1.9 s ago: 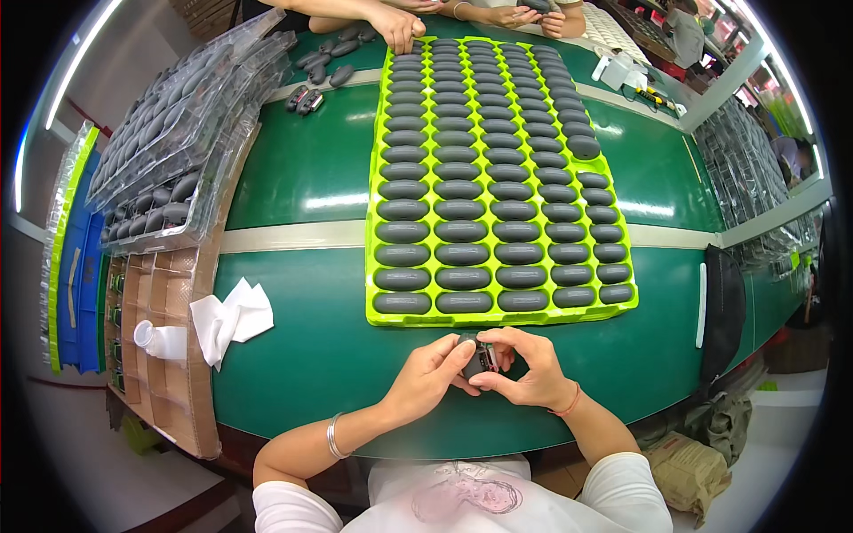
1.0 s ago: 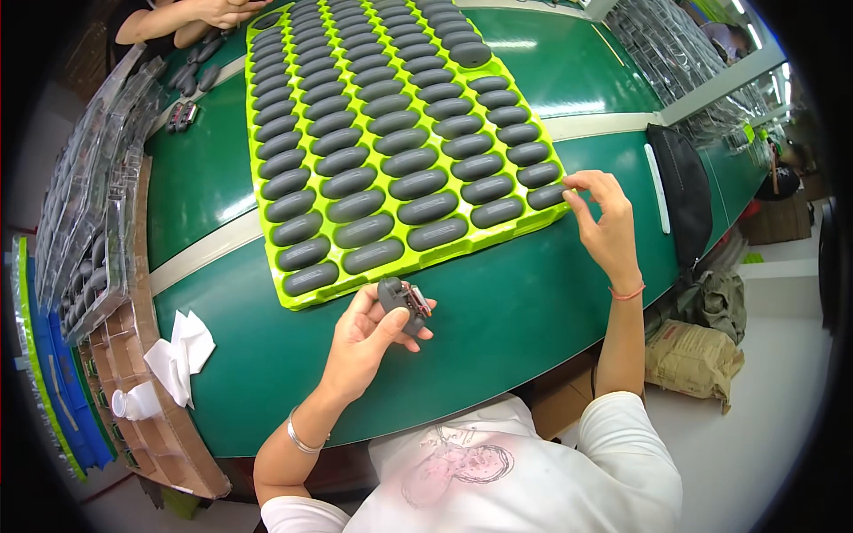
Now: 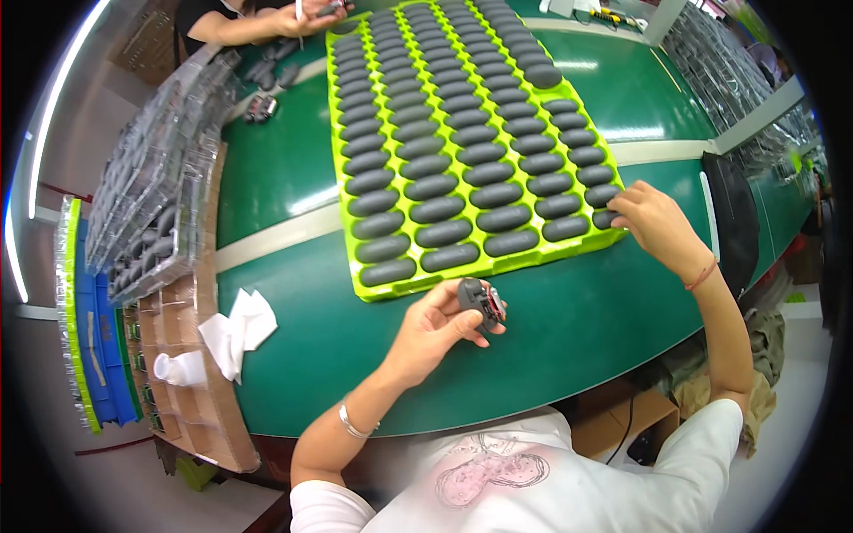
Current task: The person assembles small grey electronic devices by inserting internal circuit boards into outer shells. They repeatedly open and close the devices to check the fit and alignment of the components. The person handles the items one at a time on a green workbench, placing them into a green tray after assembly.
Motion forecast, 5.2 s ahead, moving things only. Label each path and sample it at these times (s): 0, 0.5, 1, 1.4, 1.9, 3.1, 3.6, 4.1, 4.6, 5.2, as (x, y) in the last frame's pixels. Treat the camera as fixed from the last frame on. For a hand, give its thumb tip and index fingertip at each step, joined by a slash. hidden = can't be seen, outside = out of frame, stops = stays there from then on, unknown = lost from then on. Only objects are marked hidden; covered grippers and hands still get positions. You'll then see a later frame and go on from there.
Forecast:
grey oval outer shell: (601, 196) (601, 196) (601, 196) (601, 196) (601, 196) (601, 196) (604, 195) (588, 188) (567, 177) (498, 236)
left hand: (479, 313)/(484, 287) (475, 309)/(485, 287) (456, 297)/(478, 281) (450, 295)/(477, 283) (452, 300)/(475, 284) (461, 302)/(481, 287) stops
right hand: (619, 227)/(617, 212) (619, 229)/(618, 210) (616, 235)/(616, 206) (618, 219)/(619, 203) (619, 201)/(610, 185) (608, 214)/(606, 195) (618, 207)/(608, 185) (601, 203)/(590, 172) (577, 183)/(568, 151) (512, 255)/(503, 187)

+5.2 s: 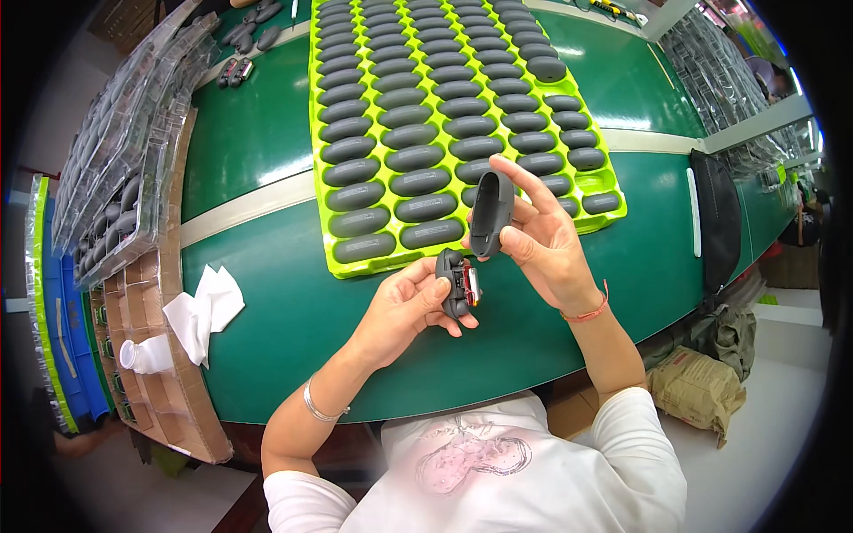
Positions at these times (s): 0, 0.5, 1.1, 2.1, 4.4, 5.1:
grey case insert with lid and circuit board: (456, 282) (457, 285) (457, 286) (426, 265) (432, 272) (432, 272)
grey oval outer shell: (490, 213) (497, 225) (512, 246) (478, 257) (459, 264) (459, 264)
left hand: (443, 276)/(462, 267) (446, 280)/(463, 274) (447, 280)/(464, 273) (414, 272)/(423, 246) (438, 285)/(428, 255) (437, 285)/(427, 259)
right hand: (504, 235)/(495, 162) (500, 260)/(491, 179) (495, 268)/(509, 213) (481, 291)/(466, 211) (464, 287)/(449, 225) (463, 299)/(447, 228)

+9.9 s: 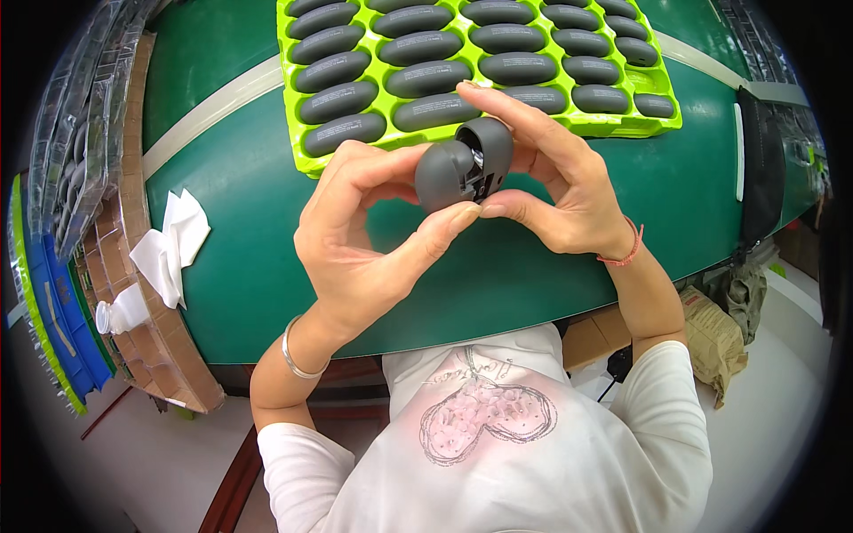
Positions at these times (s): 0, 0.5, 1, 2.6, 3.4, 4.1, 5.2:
grey case insert with lid and circuit board: (444, 176) (445, 178) (449, 181) (466, 153) (441, 158) (430, 145) (415, 157)
grey oval outer shell: (488, 152) (487, 156) (487, 157) (501, 140) (481, 151) (463, 129) (446, 135)
right hand: (483, 217)/(466, 95) (482, 223)/(463, 99) (484, 222)/(462, 99) (496, 192)/(467, 86) (481, 206)/(464, 98) (479, 170)/(458, 88) (458, 211)/(451, 107)

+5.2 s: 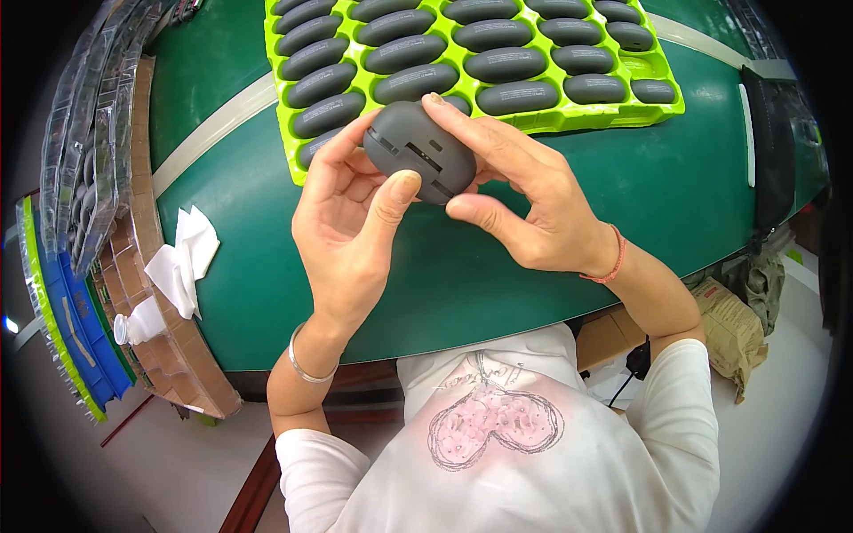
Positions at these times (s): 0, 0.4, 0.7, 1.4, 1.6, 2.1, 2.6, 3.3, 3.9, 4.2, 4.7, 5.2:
grey case insert with lid and circuit board: (401, 165) (409, 168) (418, 176) (422, 198) (421, 181) (425, 230) (430, 207) (439, 163) (437, 173) (439, 172) (461, 220) (457, 202)
grey oval outer shell: (431, 141) (438, 143) (441, 147) (448, 172) (451, 163) (445, 224) (439, 218) (450, 197) (447, 208) (448, 203) (471, 251) (467, 235)
left hand: (414, 179)/(376, 114) (424, 185)/(384, 126) (441, 193)/(391, 117) (447, 230)/(399, 134) (452, 209)/(415, 119) (447, 234)/(432, 137) (464, 239)/(423, 141) (462, 226)/(420, 140) (451, 226)/(419, 163) (453, 224)/(424, 161) (467, 254)/(434, 186) (465, 245)/(432, 168)
right hand: (450, 216)/(433, 112) (441, 212)/(432, 110) (454, 209)/(431, 113) (436, 238)/(440, 118) (440, 231)/(448, 118) (460, 210)/(436, 137) (461, 204)/(443, 175) (467, 229)/(446, 129) (461, 244)/(442, 145) (461, 238)/(443, 142) (477, 288)/(457, 173) (470, 274)/(456, 158)

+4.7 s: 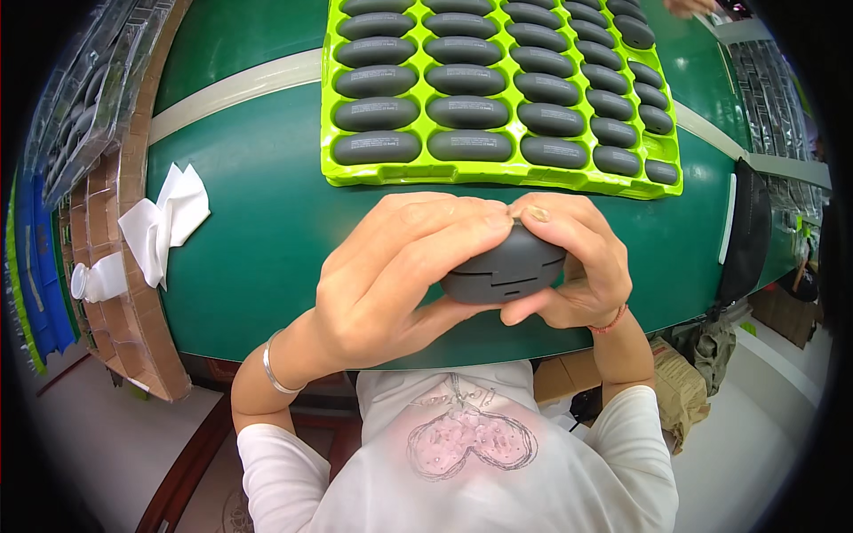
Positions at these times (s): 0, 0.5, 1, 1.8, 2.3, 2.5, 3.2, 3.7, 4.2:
grey case insert with lid and circuit board: (501, 253) (499, 235) (487, 238) (481, 205) (482, 208) (483, 208) (485, 229) (495, 230) (527, 224)
grey oval outer shell: (505, 284) (502, 268) (488, 269) (485, 235) (487, 238) (487, 240) (485, 242) (493, 241) (489, 229)
left hand: (490, 284)/(501, 219) (487, 275)/(496, 201) (477, 273)/(477, 222) (479, 264)/(461, 197) (482, 267)/(466, 199) unknown
right hand: (493, 317)/(516, 211) (488, 303)/(516, 197) (480, 299)/(503, 212) (518, 257)/(504, 172) (519, 258)/(503, 176) (518, 258)/(506, 172) (528, 209)/(459, 218) (483, 267)/(494, 202) (503, 262)/(500, 201)

